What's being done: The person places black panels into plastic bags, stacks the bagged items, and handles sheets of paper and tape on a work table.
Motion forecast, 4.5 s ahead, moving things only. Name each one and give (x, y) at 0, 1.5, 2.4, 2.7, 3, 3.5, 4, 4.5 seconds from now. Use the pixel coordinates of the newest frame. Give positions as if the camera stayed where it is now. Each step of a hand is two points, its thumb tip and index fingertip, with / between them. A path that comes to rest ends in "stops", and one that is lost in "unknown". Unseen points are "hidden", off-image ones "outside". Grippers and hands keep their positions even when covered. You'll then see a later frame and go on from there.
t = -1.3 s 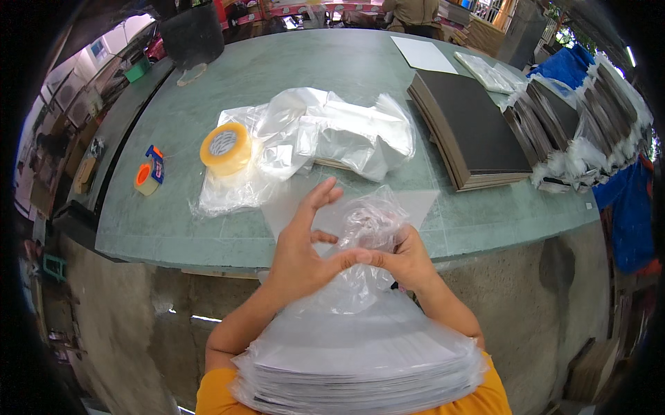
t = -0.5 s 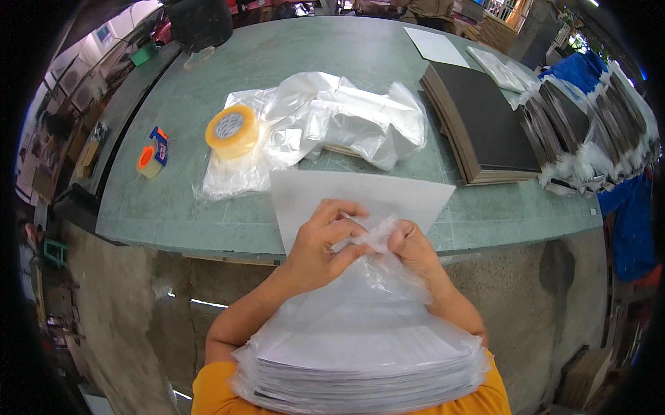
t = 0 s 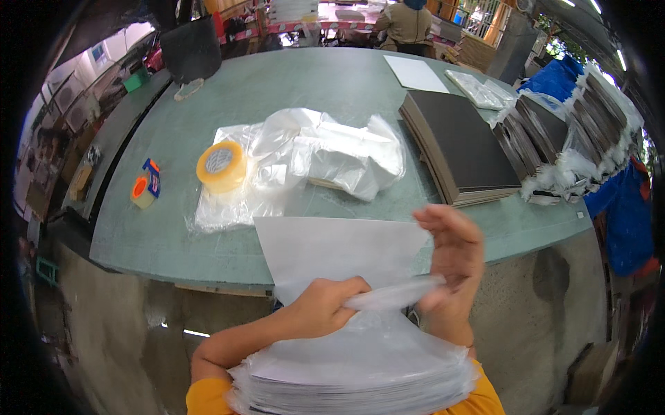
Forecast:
bundle of bagged black panels: (353, 373) (353, 373) (353, 373) (353, 373) (353, 373) (350, 385) (355, 372) (361, 290)
black panel with white back: (343, 254) (348, 246) (344, 294) (366, 326) (351, 352) (350, 353) (358, 352) hidden
clear plastic bag: (390, 298) (346, 286) (347, 294) (366, 324) (359, 359) (352, 358) (357, 356) hidden
left hand: (358, 304)/(362, 293) (264, 313)/(266, 303) (258, 294)/(272, 282) (283, 304)/(289, 299) (291, 331)/(288, 326) (279, 311)/(273, 302) (303, 305)/(309, 312) (298, 312)/(288, 291)
right hand: (400, 278)/(406, 249) (417, 303)/(417, 289) (440, 292)/(430, 282) (400, 288)/(400, 283) (412, 309)/(408, 312) (398, 294)/(404, 290) (386, 314)/(379, 314) (392, 314)/(405, 282)

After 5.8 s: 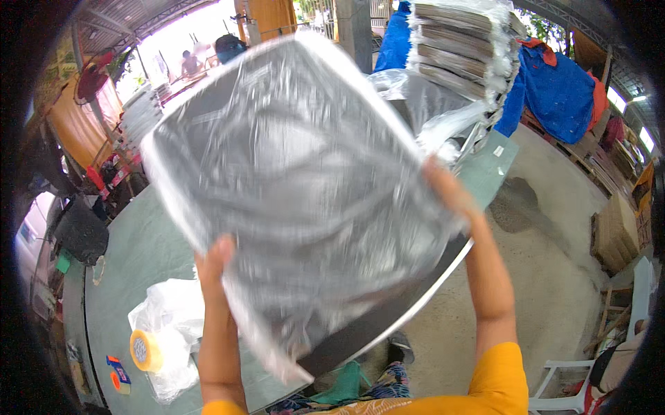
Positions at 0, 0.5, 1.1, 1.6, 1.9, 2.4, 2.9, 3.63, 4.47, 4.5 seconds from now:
bundle of bagged black panels: (306, 202) (423, 107) (405, 105) stops
stack of black panels: (307, 207) (307, 207) (307, 207) (309, 209) (306, 202) (311, 202) (347, 218) (377, 313) (300, 401) (297, 402)
left hand: (219, 244)/(219, 230) (403, 96)/(395, 98) (350, 87)/(341, 97) (155, 301)/(161, 291) (137, 336)/(143, 330) (133, 332)/(139, 325) (152, 374)/(155, 365) (302, 319)/(286, 313) outside outside
right hand: (410, 164)/(406, 180) (500, 213)/(476, 230) (436, 243)/(434, 251) (319, 287)/(299, 282) (324, 285)/(308, 279) (327, 278)/(302, 251) (400, 286)/(415, 265) (432, 358)/(432, 344) (348, 401)/(343, 378) (345, 404)/(340, 387)

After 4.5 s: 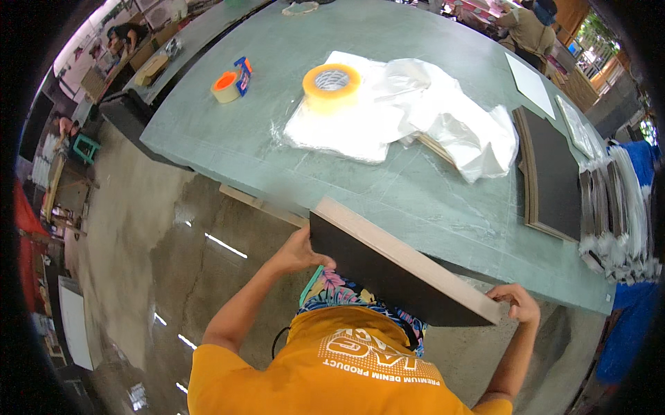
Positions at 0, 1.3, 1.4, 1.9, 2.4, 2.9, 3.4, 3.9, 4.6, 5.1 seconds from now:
stack of black panels: (400, 270) (379, 264) stops
left hand: (336, 265)/(329, 224) (315, 257)/(304, 229) (315, 257)/(302, 226) (319, 257)/(309, 225) (318, 248)/(314, 220) (317, 248)/(313, 220) (317, 247)/(312, 215) (317, 249)/(315, 220) (321, 242)/(316, 215) (321, 244)/(317, 216)
right hand: (509, 316)/(489, 300) (325, 247)/(312, 223) (325, 235)/(313, 221) (328, 233)/(316, 219) (329, 234)/(317, 215) (329, 229)/(318, 216) (329, 230)/(318, 216) (328, 231)/(319, 217) (329, 225)/(318, 214) (330, 219)/(318, 214)

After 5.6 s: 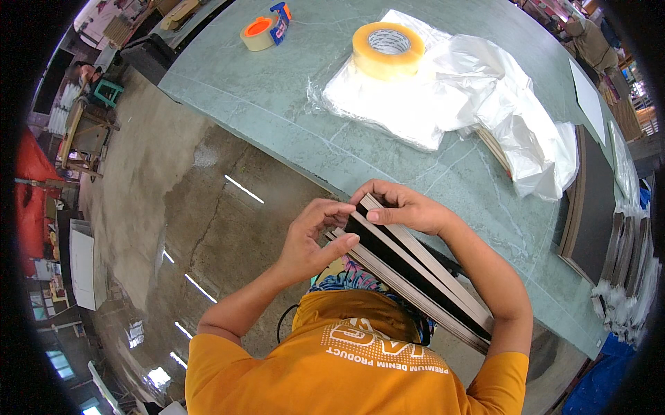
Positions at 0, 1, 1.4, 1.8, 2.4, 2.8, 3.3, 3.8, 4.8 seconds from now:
stack of black panels: (412, 272) (412, 271) (412, 271) (411, 274) (405, 264) (467, 269) (460, 225) (508, 259) (508, 259)
large roll of clear yellowish tape: (388, 50) (388, 50) (388, 50) (388, 50) (388, 50) (388, 50) (388, 50) (377, 46) (444, 75)
left hand: (353, 237)/(351, 206) (356, 238)/(356, 204) (355, 240)/(354, 209) (352, 242)/(348, 214) (360, 250)/(358, 204) (525, 292)/(515, 212) (590, 250)/(582, 205) (363, 49)/(351, 57) (399, 93)/(396, 47)
right hand: (368, 216)/(355, 205) (371, 215)/(357, 201) (370, 218)/(357, 204) (368, 218)/(353, 203) (418, 304)/(435, 256) (486, 322)/(519, 281) (505, 269)/(518, 249) (567, 185)/(558, 173) (491, 168)/(500, 126)

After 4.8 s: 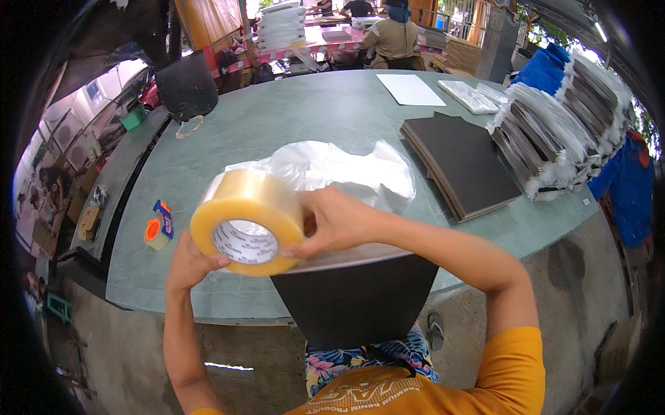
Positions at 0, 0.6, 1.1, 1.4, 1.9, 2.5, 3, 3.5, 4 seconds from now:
clear plastic bag: hidden (358, 186) (382, 187) (373, 183) (267, 118) (341, 331) (351, 324) (316, 330) (340, 338)
left hand: (230, 254)/(224, 223) (228, 228)/(222, 236) (367, 183)/(366, 175) (352, 150)/(351, 153) (174, 96)/(207, 79) (319, 306)/(325, 305) (279, 313)/(263, 289) (183, 318)/(178, 313) (287, 314)/(284, 310)
right hand: (290, 257)/(297, 222) (444, 172)/(452, 182) (401, 193)/(399, 193) (408, 203)/(404, 197) (470, 166)/(465, 159) (392, 315)/(343, 321) (393, 321)/(393, 323) (425, 305)/(419, 310) (410, 316)/(405, 321)

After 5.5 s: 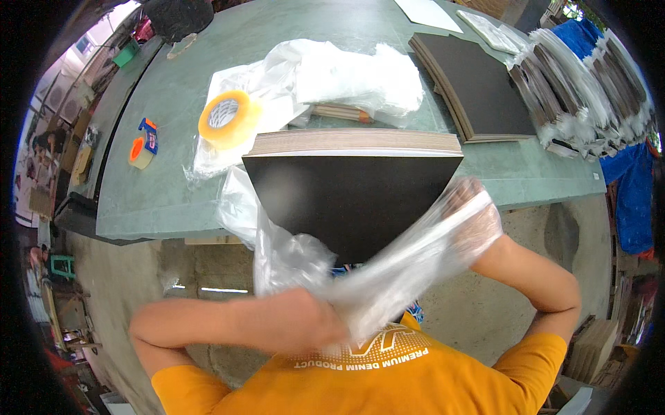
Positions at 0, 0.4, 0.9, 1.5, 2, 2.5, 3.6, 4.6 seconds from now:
clear plastic bag: (390, 275) (347, 254) (316, 193) (346, 291) (355, 345) (356, 315) (357, 333) (357, 333)
black panel with white back: hidden hidden (316, 232) (352, 300) (352, 321) (356, 312) (356, 328) (356, 328)
crumpled clear plastic bags: (244, 213) (228, 213) (253, 273) (241, 276) (248, 320) (267, 320) (268, 308) (383, 216)
left hand: (322, 346)/(329, 337) (280, 281)/(281, 273) (240, 196)/(253, 154) (245, 301)/(267, 274) (247, 316)/(283, 322) (294, 274)/(295, 268) (279, 263)/(276, 254) (353, 227)/(345, 188)
right hand: (446, 225)/(443, 215) (442, 275)/(433, 267) (466, 200)/(462, 155) (462, 286)/(447, 274) (452, 320)/(435, 317) (408, 260)/(406, 254) (471, 259)/(410, 287) (363, 240)/(364, 211)

